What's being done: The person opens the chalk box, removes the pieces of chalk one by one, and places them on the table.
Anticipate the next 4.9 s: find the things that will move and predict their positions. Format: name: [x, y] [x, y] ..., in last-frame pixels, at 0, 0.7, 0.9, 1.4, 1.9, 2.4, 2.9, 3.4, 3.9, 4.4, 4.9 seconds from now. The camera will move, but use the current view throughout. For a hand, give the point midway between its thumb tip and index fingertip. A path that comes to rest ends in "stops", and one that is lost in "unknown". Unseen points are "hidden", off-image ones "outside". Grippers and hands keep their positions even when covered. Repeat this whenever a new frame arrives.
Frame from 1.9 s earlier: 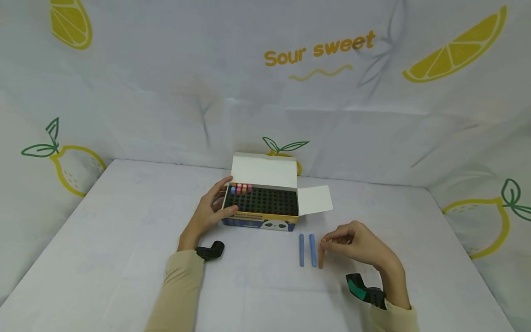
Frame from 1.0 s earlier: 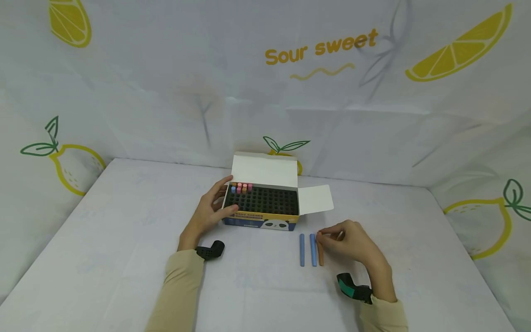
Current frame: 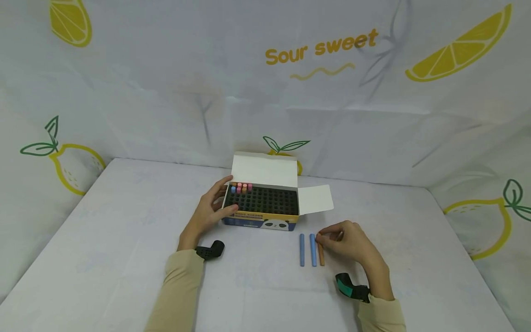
right hand: [323, 240] [325, 235] [323, 233] [315, 229] [296, 202] [269, 185] [256, 184] [255, 188] [254, 186] [254, 181] [254, 178]

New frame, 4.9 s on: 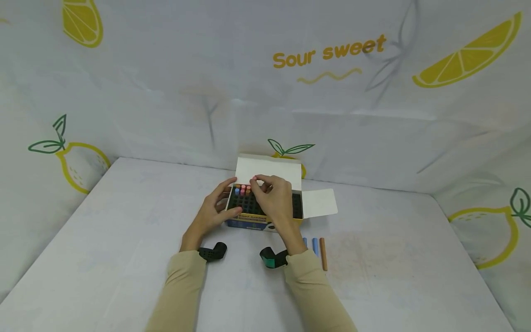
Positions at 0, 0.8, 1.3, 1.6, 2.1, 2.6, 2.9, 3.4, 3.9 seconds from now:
bright pink chalk stick: [252, 185] [258, 188] [266, 201] [270, 208] [278, 225] [296, 237] [318, 249] [334, 258] [333, 254]
right hand: [258, 180] [265, 180] [272, 195] [275, 202] [286, 219] [303, 232] [326, 240] [342, 249] [339, 243]

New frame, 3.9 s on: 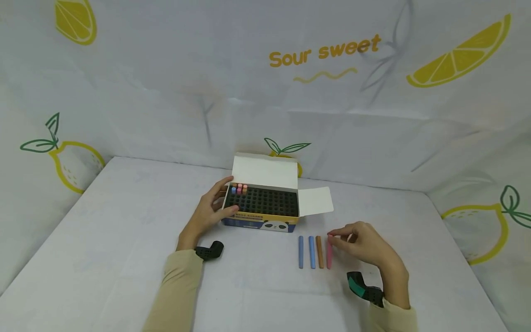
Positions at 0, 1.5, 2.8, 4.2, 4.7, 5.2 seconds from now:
right hand: [335, 241] [330, 241] [303, 233] [255, 185] [250, 193] [250, 193]

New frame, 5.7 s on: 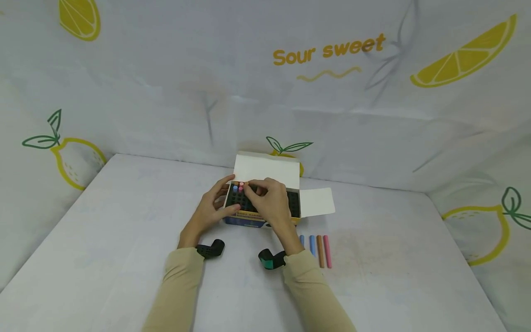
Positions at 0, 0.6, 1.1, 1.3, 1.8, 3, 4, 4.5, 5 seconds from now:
orange chalk stick: [246, 187] [245, 186] [247, 185] [247, 184] [251, 192] [271, 227] [332, 251] [340, 255] [337, 253]
right hand: [251, 187] [250, 184] [253, 178] [255, 178] [257, 185] [277, 221] [338, 243] [345, 245] [342, 242]

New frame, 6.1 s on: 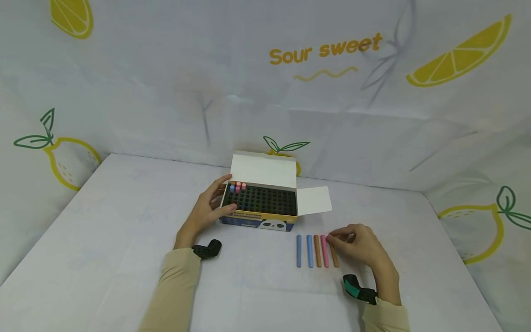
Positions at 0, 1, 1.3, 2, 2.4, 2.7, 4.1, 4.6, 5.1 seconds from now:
right hand: [335, 241] [338, 236] [336, 232] [337, 222] [318, 200] [292, 188] [249, 187] [250, 180] [249, 176]

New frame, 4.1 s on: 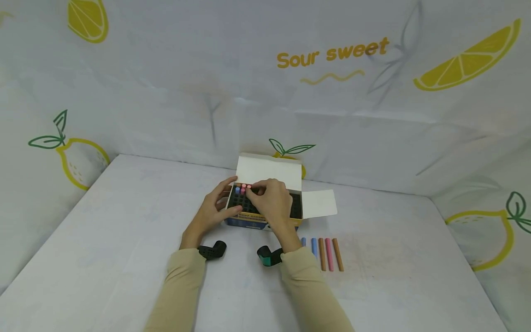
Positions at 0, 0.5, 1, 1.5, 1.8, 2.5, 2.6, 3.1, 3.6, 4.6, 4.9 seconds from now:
light pink chalk stick: [249, 187] [249, 184] [248, 184] [249, 180] [254, 183] [273, 203] [275, 207] [289, 223] [299, 235] [347, 255] [351, 261]
right hand: [254, 189] [255, 182] [255, 178] [255, 174] [260, 177] [279, 199] [281, 203] [295, 219] [305, 229] [356, 250] [358, 254]

